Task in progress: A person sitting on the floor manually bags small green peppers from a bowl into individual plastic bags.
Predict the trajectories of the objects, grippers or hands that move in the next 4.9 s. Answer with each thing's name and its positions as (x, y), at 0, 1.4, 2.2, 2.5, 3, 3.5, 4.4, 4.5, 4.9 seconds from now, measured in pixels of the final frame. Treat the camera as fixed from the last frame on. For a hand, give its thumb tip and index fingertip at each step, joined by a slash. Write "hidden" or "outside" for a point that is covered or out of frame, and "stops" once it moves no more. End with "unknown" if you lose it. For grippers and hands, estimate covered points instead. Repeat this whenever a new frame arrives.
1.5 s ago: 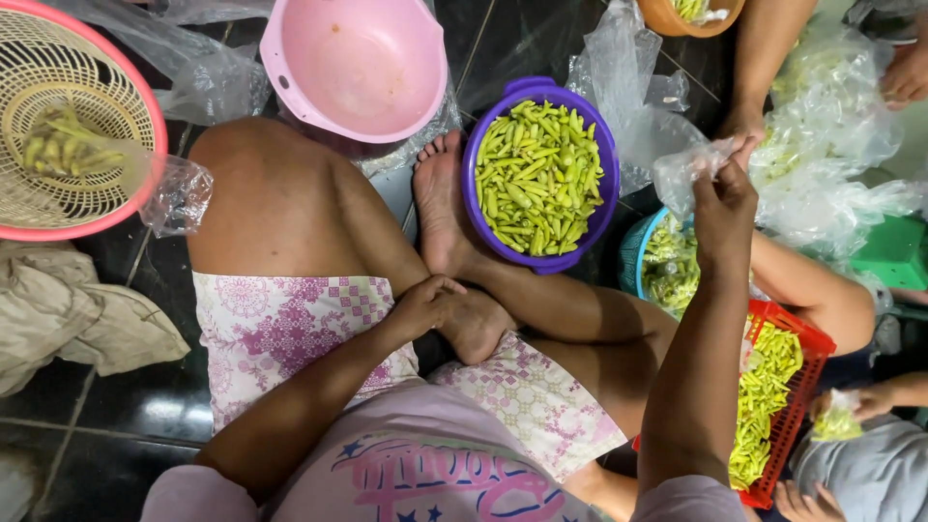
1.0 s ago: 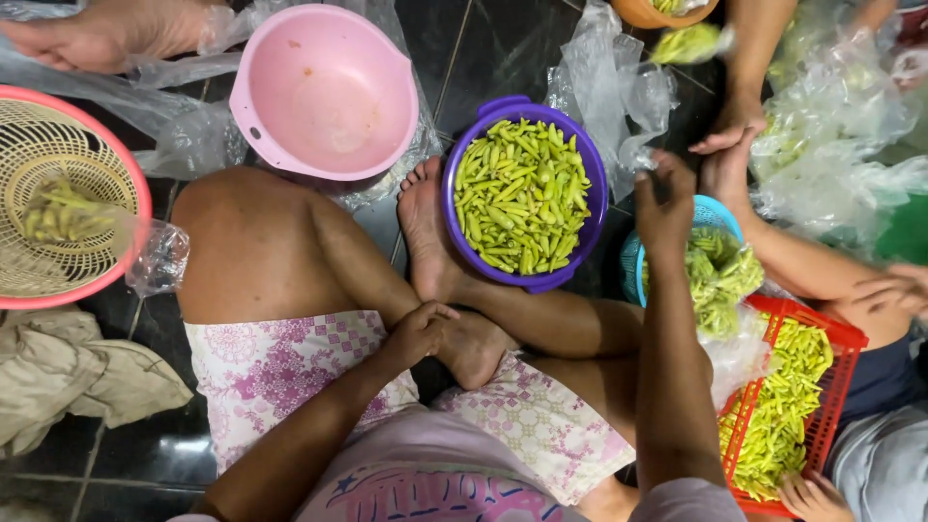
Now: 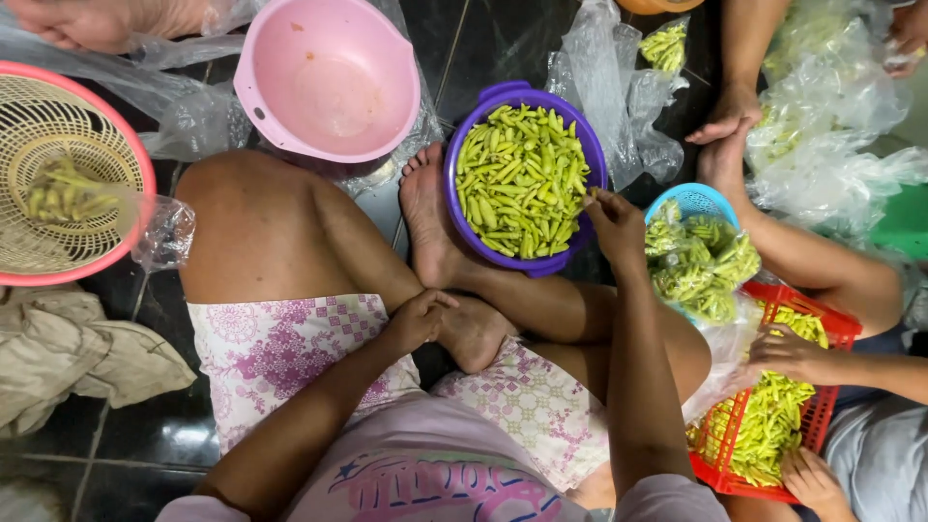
small clear pepper bag: hidden hidden (698, 266) (702, 265) (477, 323) (468, 306) stops
left hand: (438, 309)/(459, 303) (443, 307)/(460, 303) (435, 307)/(450, 304) (435, 307)/(453, 301) (433, 310)/(450, 305) (435, 311)/(446, 296) (440, 320)/(464, 285) (442, 319)/(465, 285) (426, 318)/(444, 314)
right hand: (591, 198)/(595, 195) (553, 244)/(556, 219) (662, 271)/(709, 262) (707, 258)/(743, 258) (492, 319)/(495, 297) (483, 295)/(490, 272) (466, 319)/(469, 305) (454, 318)/(457, 306) (460, 334)/(461, 332)

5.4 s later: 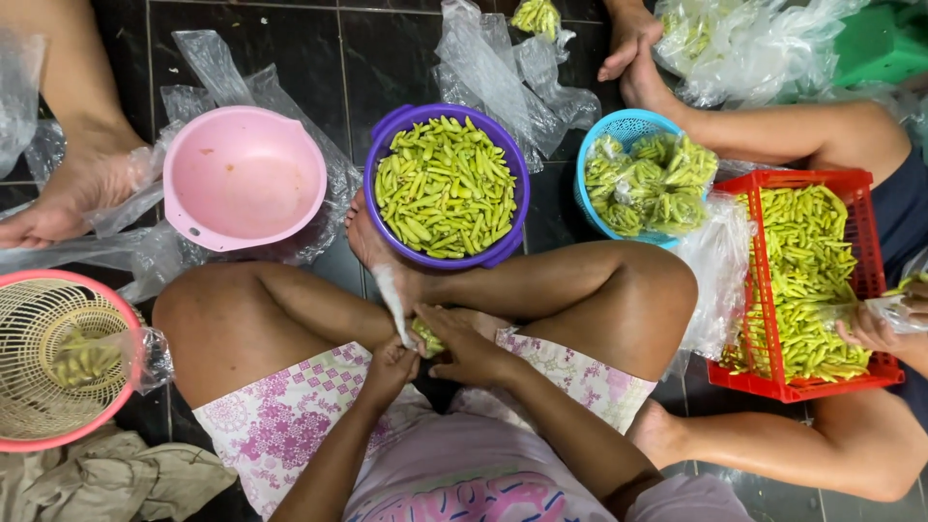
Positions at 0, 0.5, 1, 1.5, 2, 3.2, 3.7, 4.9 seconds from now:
small clear pepper bag: (423, 335) (448, 368) (496, 345) (530, 296) (485, 186) (502, 165) (457, 170) (477, 156)
left hand: (417, 347)/(422, 351) (393, 336)/(394, 341) (413, 346)/(415, 355) (415, 336)/(422, 343) (384, 334)/(398, 307) (403, 327)/(415, 317) (406, 328)/(415, 314) (406, 327)/(421, 312)
right hand: (434, 367)/(421, 304) (461, 392)/(448, 354) (509, 346)/(509, 313) (567, 287)/(563, 258) (516, 169)/(520, 156) (548, 101)/(552, 103) (546, 86)/(553, 88) (474, 166)/(488, 135)

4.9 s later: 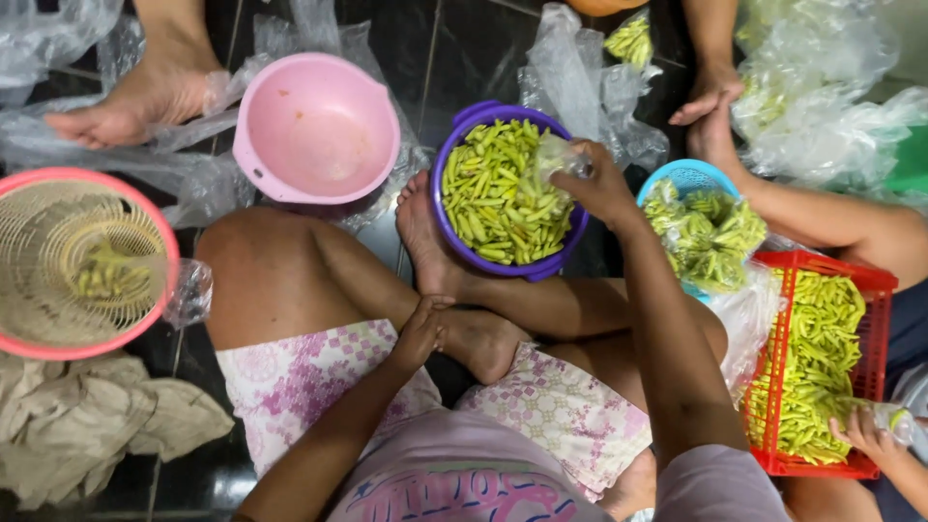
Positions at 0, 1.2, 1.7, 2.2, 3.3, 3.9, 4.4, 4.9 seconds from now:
small clear pepper bag: (554, 164) (562, 172) (564, 171) (548, 172) (566, 168) (582, 170) (687, 144) hidden
right hand: (550, 172)/(566, 147) (563, 183)/(577, 167) (567, 175)/(587, 151) (547, 180)/(567, 145) (584, 165)/(588, 150) (594, 168)/(614, 136) (684, 132)/(678, 153) (621, 148)/(622, 145)

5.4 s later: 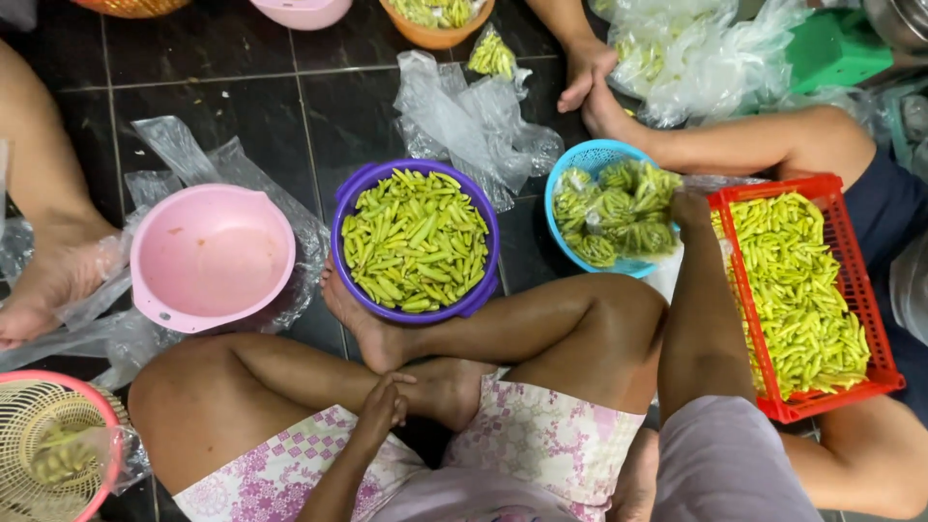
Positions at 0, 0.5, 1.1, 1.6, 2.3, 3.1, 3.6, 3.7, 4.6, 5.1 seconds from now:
small clear pepper bag: (655, 191) (632, 187) (566, 228) (543, 288) (434, 400) (409, 396) (407, 360) (411, 364) (405, 375) (407, 392)
left hand: (391, 379)/(412, 379) (394, 379)/(415, 373) (393, 387)/(413, 379) (393, 390)/(412, 382) (392, 394)/(408, 380) (421, 408)/(422, 404) (398, 377)/(409, 356) (402, 377)/(417, 364) (407, 389)/(418, 389) (420, 399)/(429, 401)
right hand: (674, 188)/(667, 195) (660, 175)/(670, 164) (552, 253)/(548, 209) (551, 285)/(538, 255) (452, 409)/(442, 395) (401, 417)/(398, 414) (340, 459)/(317, 411) (267, 514)/(239, 487) (176, 453)/(179, 449) (371, 426)/(351, 404)

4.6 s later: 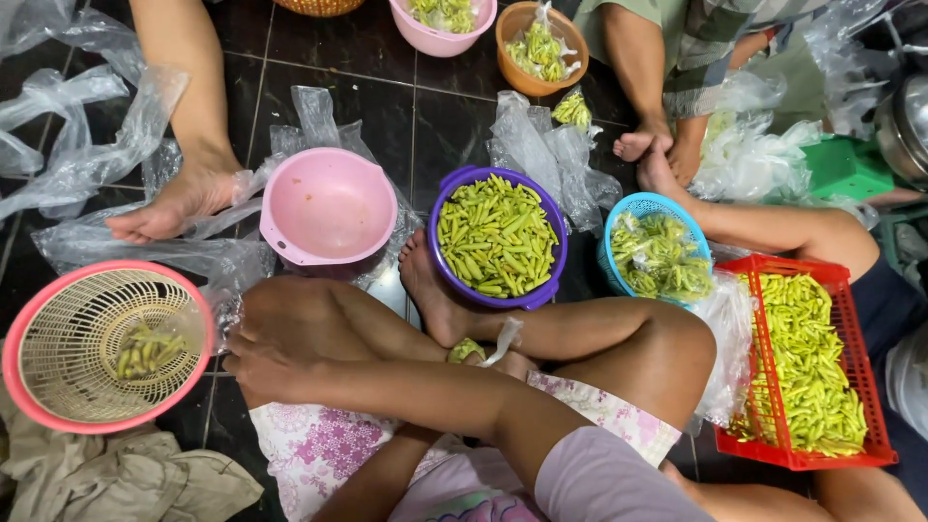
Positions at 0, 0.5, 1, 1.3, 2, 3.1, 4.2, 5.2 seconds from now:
small clear pepper bag: (468, 352) (456, 373) (502, 393) (507, 389) (609, 363) (572, 229) (571, 210) (535, 227)
left hand: (461, 369)/(470, 372) (465, 385)/(472, 389) (507, 413)/(522, 414) (485, 379)/(492, 385) (479, 352)/(478, 370) (447, 380)/(463, 375) (461, 389)/(473, 387) (457, 392)/(476, 390)
right hand: (246, 374)/(247, 372) (473, 366)/(455, 345) (510, 355)/(482, 354) (535, 381)/(504, 357) (653, 361)/(655, 332) (610, 198)/(620, 197) (620, 166)/(634, 163) (506, 230)/(533, 215)

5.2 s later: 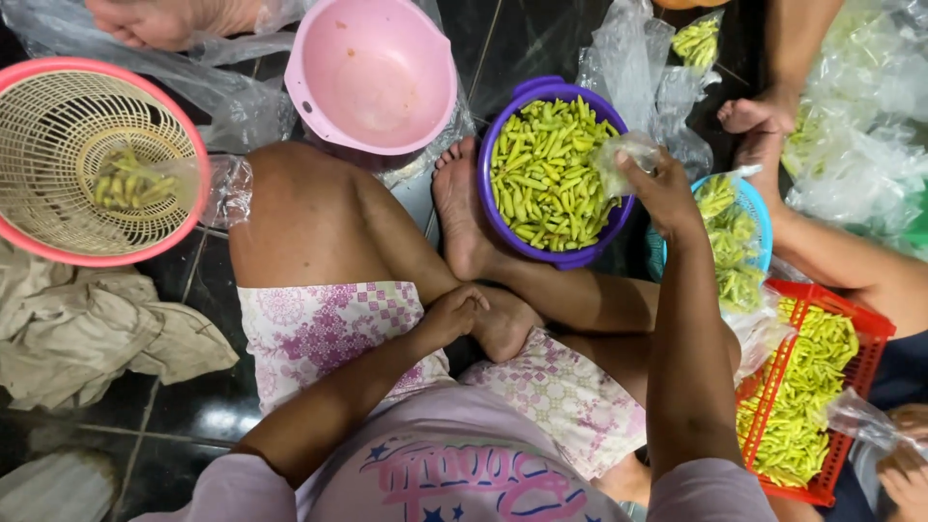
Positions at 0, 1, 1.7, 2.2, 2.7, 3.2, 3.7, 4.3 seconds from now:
small clear pepper bag: (624, 164) (643, 158) (695, 157) hidden hidden hidden (693, 185) (693, 185)
purple bowl of green peppers: (555, 173) (555, 173) (555, 173) (555, 173) (554, 142) (560, 123) stops
single green pepper: hidden hidden hidden hidden hidden hidden (497, 256) (609, 182)
left hand: (471, 301)/(491, 305) (482, 303)/(499, 311) (483, 305)/(497, 312) (486, 312)/(498, 320) (484, 317)/(493, 328) (486, 327)/(488, 343) (490, 348)/(491, 358) (491, 334)/(492, 346)
right hand: (610, 154)/(635, 149) (634, 155)/(658, 129) (720, 145)/(730, 136) (634, 232)/(671, 232) (591, 200)/(617, 188) (527, 270)/(522, 263) (498, 262)/(503, 247) (595, 192)/(613, 168)

